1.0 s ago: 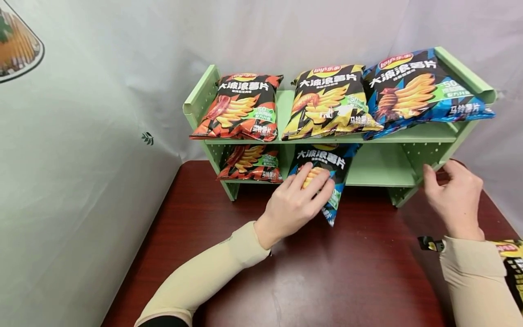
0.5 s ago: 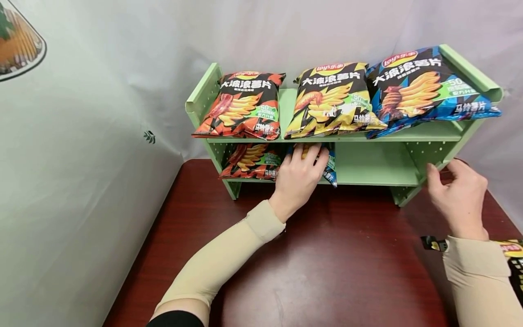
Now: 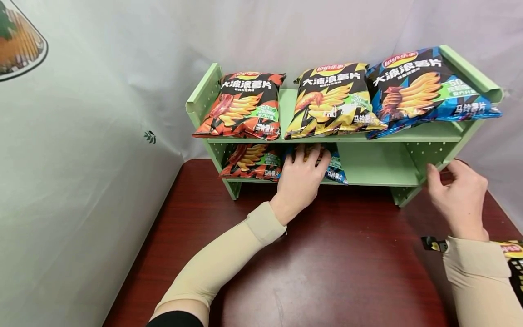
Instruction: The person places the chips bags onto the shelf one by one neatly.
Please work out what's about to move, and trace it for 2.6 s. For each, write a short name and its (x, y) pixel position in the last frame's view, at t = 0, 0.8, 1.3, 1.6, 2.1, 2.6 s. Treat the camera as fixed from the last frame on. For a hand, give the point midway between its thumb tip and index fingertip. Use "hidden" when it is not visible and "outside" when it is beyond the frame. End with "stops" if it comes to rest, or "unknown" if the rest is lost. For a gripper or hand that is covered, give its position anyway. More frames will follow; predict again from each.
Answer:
left hand: (322, 157) (322, 166) (317, 177) (288, 187) (231, 196) (226, 179)

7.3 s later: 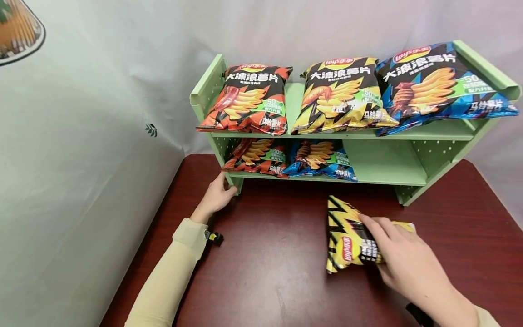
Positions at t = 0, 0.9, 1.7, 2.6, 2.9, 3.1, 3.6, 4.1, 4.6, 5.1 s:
yellow and black chips bag: (364, 239) (332, 232) (333, 236) (330, 238) (330, 237) (331, 235) (332, 235) (338, 236) (341, 244) (335, 247)
right hand: (371, 238) (320, 238) (365, 244) (345, 261) (346, 258) (346, 253) (351, 248) (358, 251) (362, 252) (356, 254)

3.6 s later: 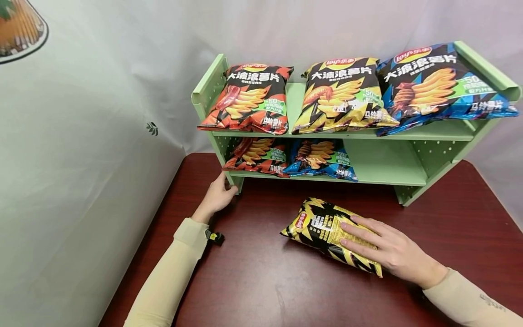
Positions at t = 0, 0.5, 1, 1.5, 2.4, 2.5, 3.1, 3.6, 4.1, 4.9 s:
yellow and black chips bag: (333, 234) (338, 235) (342, 243) (335, 246) stops
right hand: (351, 248) (358, 250) (362, 251) (356, 253) (374, 250) (378, 248) (348, 269) (335, 273) (332, 270) (340, 266)

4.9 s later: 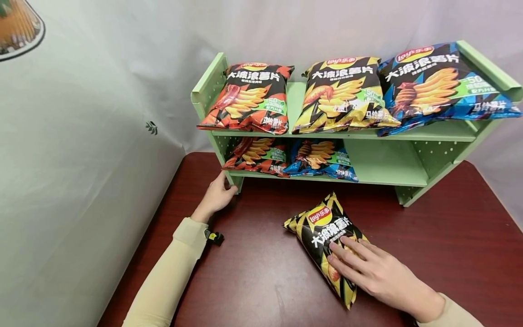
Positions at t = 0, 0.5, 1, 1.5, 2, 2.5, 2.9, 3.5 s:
yellow and black chips bag: (335, 246) (351, 254) (392, 252) (412, 205) (400, 168) (391, 159) (386, 158) hidden
right hand: (339, 267) (362, 280) (401, 308) (431, 233) (402, 179) (386, 153) (379, 158) unknown

